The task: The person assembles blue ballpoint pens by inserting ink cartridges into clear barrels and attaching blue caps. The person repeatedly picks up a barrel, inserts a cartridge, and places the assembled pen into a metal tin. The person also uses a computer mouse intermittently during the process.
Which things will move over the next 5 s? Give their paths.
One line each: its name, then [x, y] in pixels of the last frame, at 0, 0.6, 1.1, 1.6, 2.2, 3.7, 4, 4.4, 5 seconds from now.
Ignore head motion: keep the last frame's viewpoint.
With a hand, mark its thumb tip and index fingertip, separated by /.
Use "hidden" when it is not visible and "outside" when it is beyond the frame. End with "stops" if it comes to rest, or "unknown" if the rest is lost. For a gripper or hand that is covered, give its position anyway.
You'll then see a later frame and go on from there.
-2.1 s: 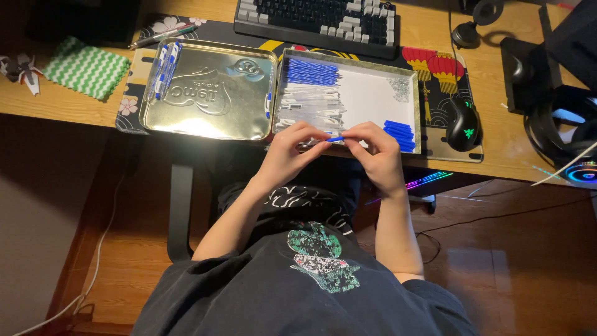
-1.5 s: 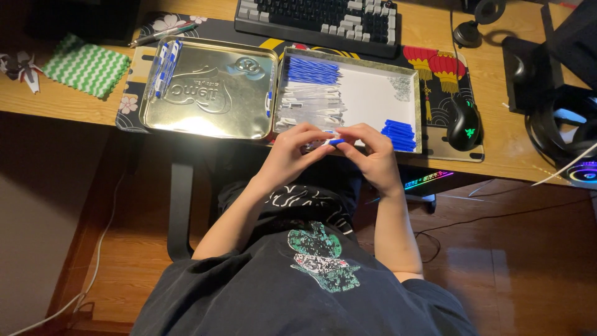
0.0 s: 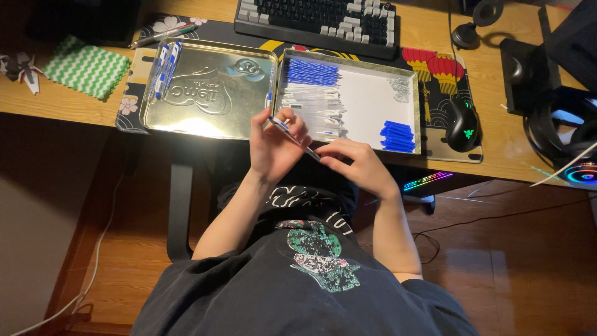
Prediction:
clear ballpoint pen barrel: [294, 138] [297, 138] [291, 141] [292, 136] [293, 136] [231, 96] [129, 88] [166, 86] [238, 82]
blue pen cap: [272, 120] [274, 121] [259, 130] [266, 117] [263, 120] [192, 77] [89, 51] [139, 75] hidden
left hand: [266, 107]/[291, 116] [267, 110]/[282, 111] [285, 116]/[277, 134] [260, 104]/[281, 115] [250, 105]/[278, 110] [227, 95]/[235, 93] [121, 75]/[116, 61] [163, 80]/[157, 75] [241, 91]/[239, 80]
right hand: [321, 157]/[316, 151] [321, 159]/[316, 152] [322, 155]/[316, 151] [319, 158]/[315, 155] [320, 157]/[314, 152] [342, 137]/[332, 133] stops

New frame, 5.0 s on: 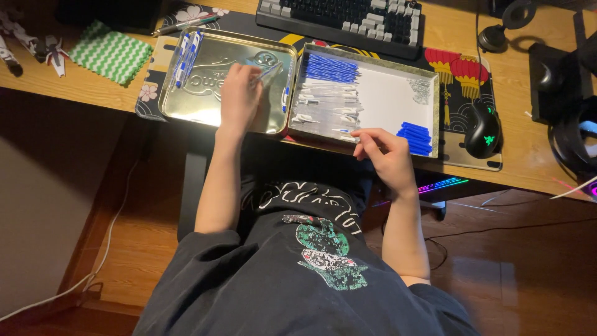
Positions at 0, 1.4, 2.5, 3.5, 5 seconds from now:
clear ballpoint pen barrel: [259, 75] [288, 73] [285, 77] stops
left hand: [260, 85]/[259, 73] [283, 79]/[279, 80] [199, 71]/[206, 74] [334, 66]/[331, 70] [335, 149]/[342, 134]
right hand: [362, 136]/[352, 134] [356, 139]/[347, 138] [359, 138]/[349, 138] [376, 133]/[366, 135] [413, 90]/[415, 92]

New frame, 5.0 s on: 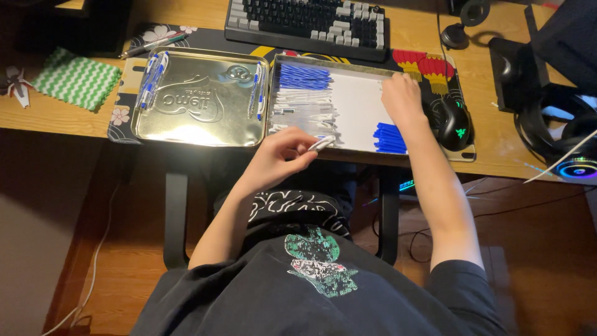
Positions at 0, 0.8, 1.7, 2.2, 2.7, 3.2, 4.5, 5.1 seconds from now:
clear ballpoint pen barrel: [306, 149] [307, 142] [308, 141] [298, 131] [295, 131] [286, 128] [296, 144] [291, 142]
thin blue ink cartridge: hidden hidden hidden hidden hidden [330, 79] [347, 110] [339, 113]
left hand: [315, 155]/[320, 141] [315, 147]/[321, 134] [316, 147]/[322, 135] [308, 133]/[308, 121] [302, 134]/[304, 126] [298, 128]/[294, 125] [316, 143]/[319, 135] [312, 137]/[312, 132]
right hand: [387, 90]/[390, 91] [355, 108]/[352, 103] [331, 130]/[326, 130] [334, 87]/[334, 87] [329, 74]/[330, 77] [331, 78]/[327, 77] [364, 93]/[378, 79] [353, 102]/[365, 92]

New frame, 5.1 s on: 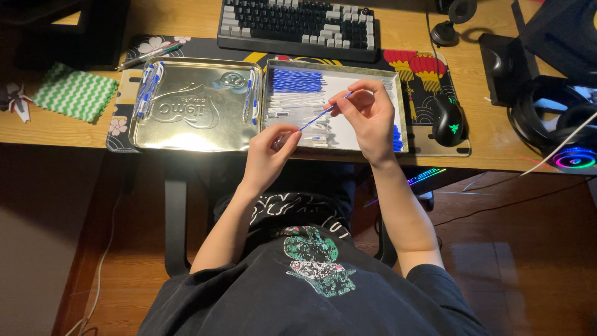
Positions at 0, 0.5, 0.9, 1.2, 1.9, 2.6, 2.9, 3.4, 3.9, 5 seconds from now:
clear ballpoint pen barrel: [281, 142] [278, 138] [283, 140] [280, 136] [284, 138] [290, 145] [290, 144] [289, 146] [293, 146] [298, 143]
blue pen cap: hidden hidden hidden hidden [377, 106] [321, 134] [321, 133] [316, 137] [315, 139] [320, 139]
left hand: [301, 136]/[301, 131] [300, 132]/[294, 125] [304, 137]/[302, 116] [299, 135]/[297, 123] [304, 140]/[304, 127] [310, 143]/[312, 133] [311, 142]/[313, 132] [310, 143]/[310, 136] [312, 145]/[311, 136] [311, 147]/[317, 132]
right hand: [338, 99]/[349, 88] [338, 104]/[342, 98] [345, 104]/[340, 91] [383, 111]/[381, 115] [376, 111]/[384, 109] [318, 138]/[325, 129] [321, 135]/[328, 127] [324, 135]/[320, 131] [319, 139]/[321, 133] [395, 117]/[397, 84]

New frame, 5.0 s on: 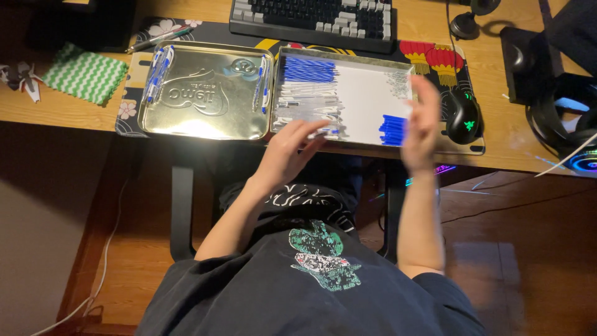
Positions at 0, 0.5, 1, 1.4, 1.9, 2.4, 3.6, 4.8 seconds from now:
clear ballpoint pen barrel: [310, 136] [300, 124] [246, 107] [124, 90] [173, 87] [163, 72] [161, 80] [161, 80]
blue pen cap: [333, 133] [291, 112] [242, 87] [93, 68] hidden hidden hidden hidden
black computer mouse: [464, 117] [455, 111] [456, 107] [457, 110] [451, 109] [456, 109] [461, 111] [461, 113]
left hand: [323, 141]/[330, 125] [305, 130]/[312, 116] [250, 102]/[248, 83] [115, 76]/[109, 65] [174, 92]/[173, 91] [162, 85]/[164, 83] [302, 88]/[302, 87] [310, 80]/[314, 74]
right hand: [413, 113]/[416, 78] [447, 107]/[464, 91] [450, 107]/[463, 88] [447, 109]/[464, 93] [443, 109]/[461, 92] [445, 108]/[463, 92] [455, 103]/[465, 97] [460, 100]/[464, 94]

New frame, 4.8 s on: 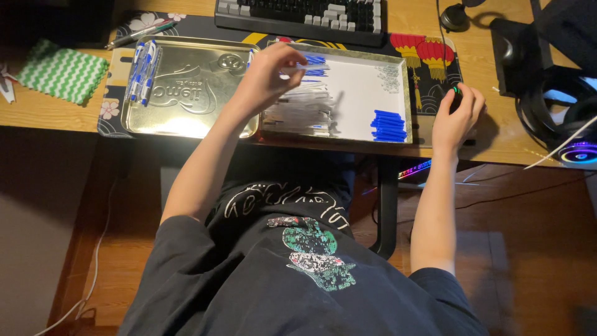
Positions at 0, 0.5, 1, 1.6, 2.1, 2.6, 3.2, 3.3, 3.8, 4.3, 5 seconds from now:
clear ballpoint pen barrel: [300, 67] [266, 96] [270, 140] [281, 131] [287, 130] [296, 132] [291, 130] [285, 127] [276, 129] [279, 131] [281, 145]
black computer mouse: [455, 105] [446, 109] [446, 109] [446, 109] [446, 109] [446, 109] [446, 109] [446, 109] [442, 98] [445, 95] [432, 93]
left hand: [302, 73]/[306, 67] [251, 71]/[270, 81] [279, 114]/[295, 120] [294, 128]/[302, 111] [305, 129]/[310, 117] [309, 135]/[312, 129] [311, 135]/[311, 116] [304, 130]/[305, 115] [297, 119]/[301, 116] [293, 119]/[296, 119] [292, 115]/[291, 120]
right hand: [454, 92]/[458, 85] [376, 91]/[376, 90] [381, 81]/[383, 86] [398, 74]/[399, 63] [340, 114]/[334, 104] [318, 133]/[313, 120] [341, 107]/[339, 99] [388, 83]/[385, 76] [429, 95]/[447, 78] [433, 94]/[449, 75] [426, 90]/[436, 74]

